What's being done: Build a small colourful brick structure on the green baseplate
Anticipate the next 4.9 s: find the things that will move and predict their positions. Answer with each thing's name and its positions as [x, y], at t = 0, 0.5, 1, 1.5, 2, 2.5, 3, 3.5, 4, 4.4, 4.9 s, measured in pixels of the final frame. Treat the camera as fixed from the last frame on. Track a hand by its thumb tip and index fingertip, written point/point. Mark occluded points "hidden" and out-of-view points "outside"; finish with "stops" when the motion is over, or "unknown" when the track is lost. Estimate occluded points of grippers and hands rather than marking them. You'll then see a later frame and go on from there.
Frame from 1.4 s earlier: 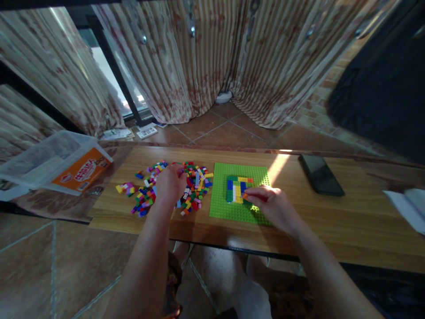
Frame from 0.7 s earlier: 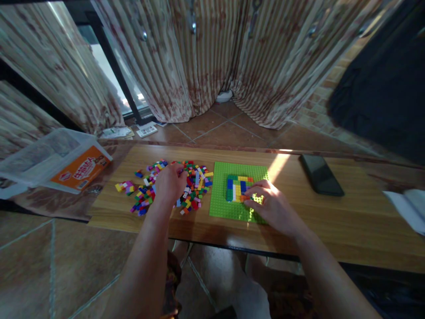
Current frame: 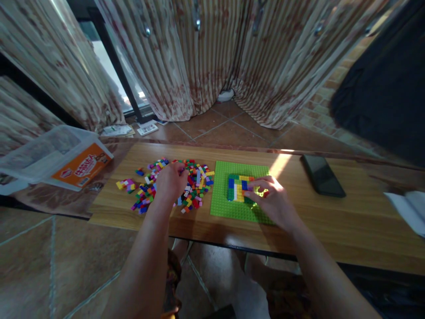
long light blue brick: [199, 177] [199, 177] [199, 177] [209, 178] [222, 179] [235, 180] [246, 185] [241, 179] [233, 174] stops
left hand: [186, 171]/[186, 170] [185, 171]/[185, 170] [191, 173]/[191, 169] [201, 177]/[196, 176] [197, 179]/[192, 182] [235, 185]/[232, 189] [245, 193]/[243, 193] [245, 185]/[238, 186] [236, 179]/[232, 180] stops
right hand: [247, 190]/[248, 189] [245, 186]/[253, 172] [245, 187]/[251, 174] [259, 177]/[258, 172] [269, 173]/[262, 174] [246, 185]/[243, 181] [249, 183]/[246, 180] [260, 178]/[257, 175] [261, 185]/[259, 184] [261, 189]/[255, 187] [253, 192]/[251, 194]

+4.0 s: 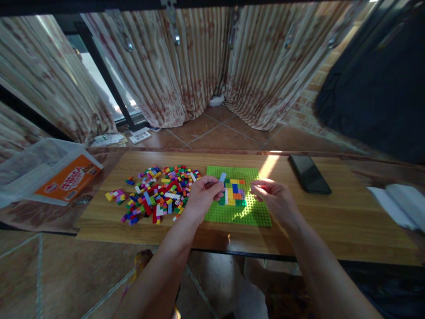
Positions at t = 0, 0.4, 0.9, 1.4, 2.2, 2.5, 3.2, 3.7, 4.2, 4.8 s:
long light blue brick: [222, 179] [222, 179] [223, 179] [222, 179] [220, 178] [211, 173] [174, 171] [165, 177] [172, 185] [191, 190]
long white brick: [172, 196] [172, 196] [172, 196] [172, 196] [172, 196] [172, 196] [172, 196] [168, 199] [204, 179] [251, 192]
left hand: [225, 184]/[221, 185] [225, 185]/[221, 185] [225, 184]/[221, 185] [224, 185]/[220, 185] [223, 184]/[218, 184] [214, 179]/[210, 180] [177, 172]/[174, 175] [163, 180]/[163, 181] [167, 187]/[172, 188] [184, 188]/[187, 191]
right hand: [250, 188]/[249, 187] [251, 192]/[246, 190] [244, 195]/[242, 197] [247, 194]/[244, 195] [236, 196]/[233, 195] [221, 198]/[216, 198] [192, 202]/[187, 199] [176, 200]/[176, 200] [210, 183]/[212, 182] [252, 196]/[258, 200]

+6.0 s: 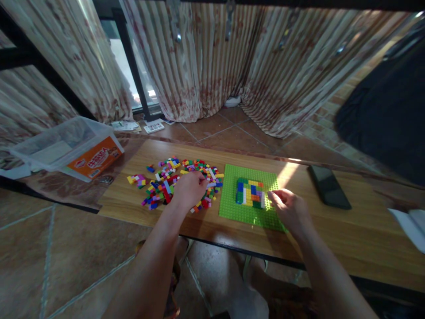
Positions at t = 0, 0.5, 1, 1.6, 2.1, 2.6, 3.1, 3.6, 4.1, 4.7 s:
long light blue brick: [211, 185] [211, 185] [211, 184] [214, 180] [203, 177] stops
yellow brick: [220, 175] [220, 175] [220, 175] [220, 175] [220, 175] [220, 175] [222, 175] [257, 190] [263, 200] [261, 201]
left hand: [206, 180]/[205, 183] [206, 180]/[205, 184] [207, 181]/[206, 183] [207, 183]/[207, 186] [192, 175]/[196, 169] [219, 176]/[220, 176] [220, 175]/[220, 175] [260, 190]/[254, 189] [251, 184]/[248, 185] [251, 185]/[248, 185]
right hand: [268, 194]/[267, 199] [261, 195]/[260, 199] [260, 194]/[261, 201] [267, 190]/[265, 202] [264, 188]/[261, 195] [268, 188]/[264, 194] [272, 188]/[267, 192] [259, 196]/[257, 186] [266, 203]/[259, 196] [263, 203]/[257, 197]

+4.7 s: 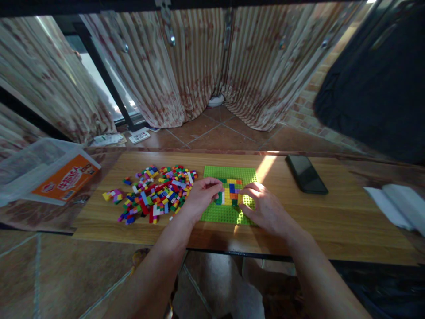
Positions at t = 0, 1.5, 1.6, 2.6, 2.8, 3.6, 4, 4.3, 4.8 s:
thin blue brick: [197, 188] [197, 188] [197, 188] [197, 188] [197, 188] [201, 186] [216, 193] [206, 188] [182, 185]
left hand: [225, 186]/[224, 186] [219, 185]/[220, 185] [212, 182]/[214, 183] [175, 186]/[183, 182] [187, 187]/[193, 185] [200, 187]/[202, 186] [217, 197]/[218, 194] [208, 191]/[208, 189] [185, 188]/[188, 186]
right hand: [241, 202]/[236, 196] [239, 191]/[250, 206] [238, 192]/[249, 206] [237, 200]/[244, 206] [237, 201]/[244, 206] [243, 186]/[254, 203] [245, 186]/[248, 197] [244, 187]/[244, 196] [239, 189]/[240, 194]

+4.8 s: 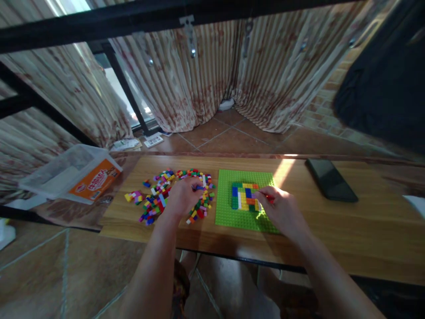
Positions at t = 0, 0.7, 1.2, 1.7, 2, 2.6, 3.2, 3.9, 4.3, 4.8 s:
wide dark blue brick: hidden hidden hidden [167, 177] [169, 178] [173, 170] [252, 205] stops
left hand: [201, 191]/[204, 189] [150, 195]/[158, 188] [163, 181]/[167, 175] [158, 185]/[165, 183] [165, 180]/[171, 173] [178, 174]/[175, 168] [256, 212]/[250, 206] [250, 210]/[249, 203] stops
right hand: [257, 194]/[257, 198] [258, 195]/[262, 197] [250, 193]/[254, 195] [250, 193]/[254, 193] [249, 192]/[252, 193] [260, 186]/[261, 191] [264, 185]/[263, 191] [261, 189]/[261, 194] [260, 190]/[259, 194] [256, 192]/[262, 203]

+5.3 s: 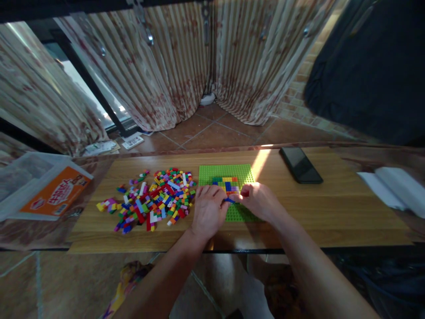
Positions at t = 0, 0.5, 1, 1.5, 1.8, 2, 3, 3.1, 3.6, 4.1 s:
tiny white brick: hidden hidden hidden [169, 226] [169, 226] [168, 226] [186, 187] [185, 188] stops
left hand: [229, 203]/[226, 202] [229, 203]/[227, 200] [178, 172]/[183, 176] [147, 168]/[156, 178] [127, 170]/[139, 176] [127, 170]/[139, 179] [187, 192]/[190, 187] [188, 192]/[192, 187] [184, 191]/[187, 191] [182, 189]/[182, 187]
right hand: [228, 193]/[243, 202] [230, 193]/[244, 204] [223, 186]/[228, 196] [181, 218]/[179, 220] [171, 227]/[165, 226] [171, 227]/[167, 228] [187, 189]/[187, 188] [186, 190]/[186, 189] [179, 194]/[180, 193] [182, 195]/[180, 192]

